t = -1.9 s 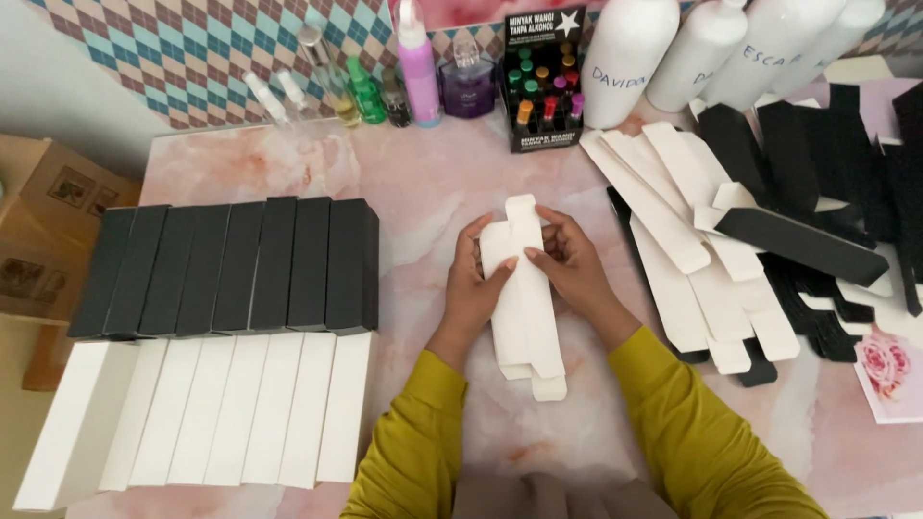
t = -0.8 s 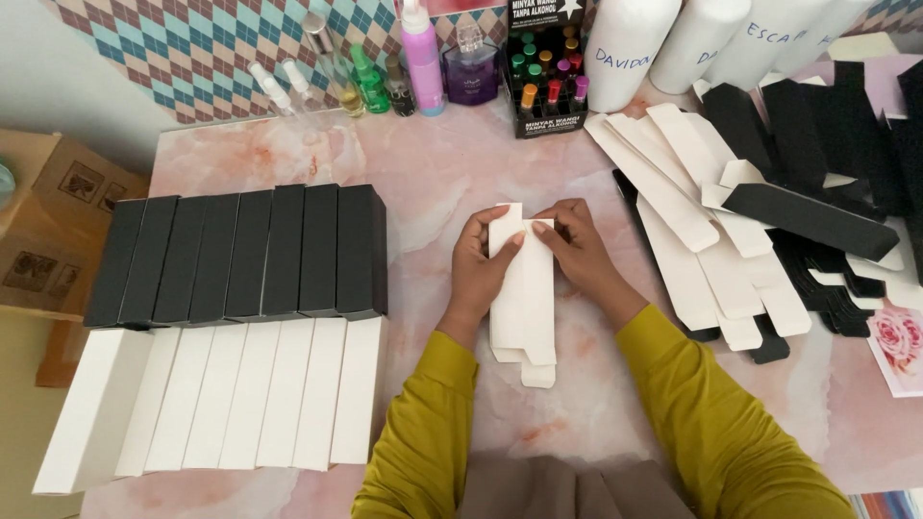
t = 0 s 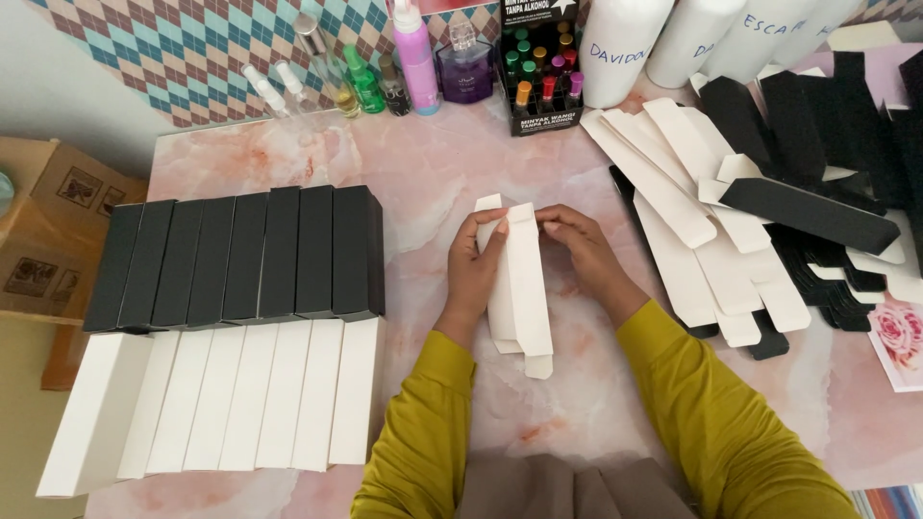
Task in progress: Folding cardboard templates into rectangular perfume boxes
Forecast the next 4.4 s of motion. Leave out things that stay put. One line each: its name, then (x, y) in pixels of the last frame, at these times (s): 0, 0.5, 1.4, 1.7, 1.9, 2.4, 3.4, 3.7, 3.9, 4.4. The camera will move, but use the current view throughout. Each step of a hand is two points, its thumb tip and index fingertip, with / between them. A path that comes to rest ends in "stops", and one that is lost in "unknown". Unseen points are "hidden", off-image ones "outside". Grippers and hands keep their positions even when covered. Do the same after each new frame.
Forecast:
white cardboard box template: (518, 285) (537, 302) (537, 292) (538, 296) (546, 299) (549, 307) (482, 207) (538, 262) (533, 264) (527, 278)
left hand: (498, 224)/(500, 211) (514, 231)/(525, 236) (511, 228)/(515, 235) (517, 232)/(518, 240) (520, 237)/(519, 239) (523, 236)/(524, 240) (466, 213)/(471, 206) (533, 249)/(531, 239) (532, 244)/(520, 219) (514, 233)/(500, 201)
right hand: (546, 226)/(529, 220) (525, 239)/(520, 214) (540, 230)/(544, 215) (543, 226)/(555, 233) (535, 230)/(556, 217) (533, 231)/(536, 229) (535, 230)/(532, 218) (553, 213)/(562, 190) (547, 219)/(554, 207) (533, 232)/(535, 207)

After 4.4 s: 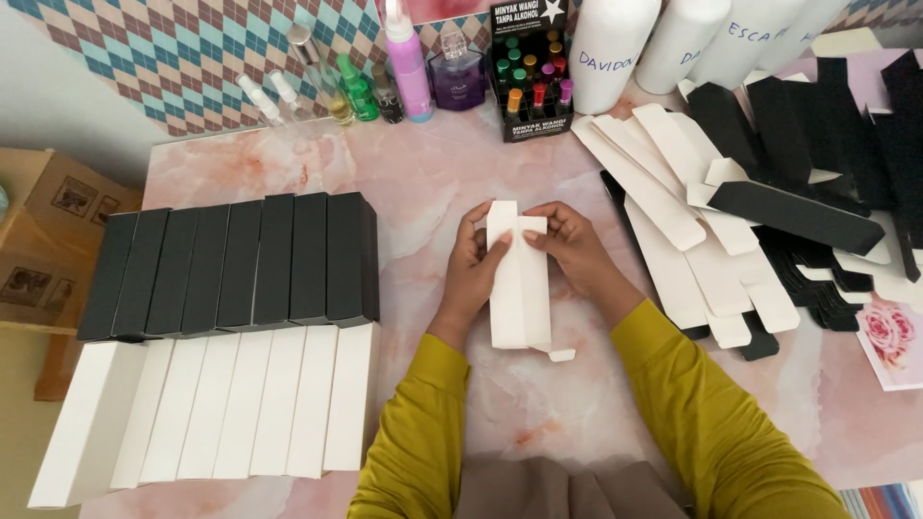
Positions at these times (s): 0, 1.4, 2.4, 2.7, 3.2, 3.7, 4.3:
white cardboard box template: (519, 281) (521, 293) (515, 288) (505, 262) (523, 226) (527, 216) (481, 211)
left hand: (505, 237)/(491, 206) (503, 237)/(500, 227) (497, 231)/(484, 209) (466, 215)/(462, 200) (511, 235)/(500, 204) (514, 236)/(492, 201) (487, 226)/(484, 212)
right hand: (525, 236)/(527, 212) (519, 243)/(523, 226) (524, 236)/(524, 209) (529, 231)/(532, 226) (535, 227)/(549, 206) (517, 247)/(534, 213) (538, 219)/(526, 206)

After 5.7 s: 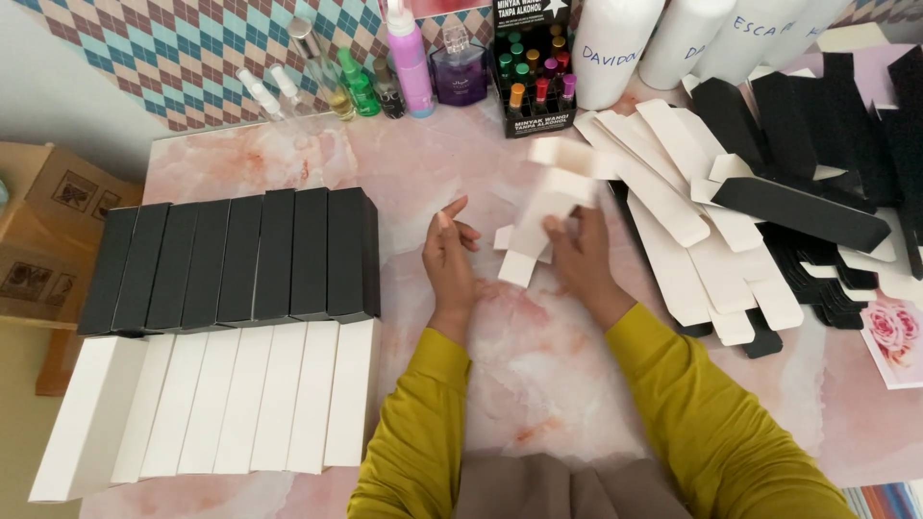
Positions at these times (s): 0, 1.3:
white cardboard box template: (548, 211) (529, 215)
left hand: (440, 217)/(461, 199) (533, 256)/(510, 220)

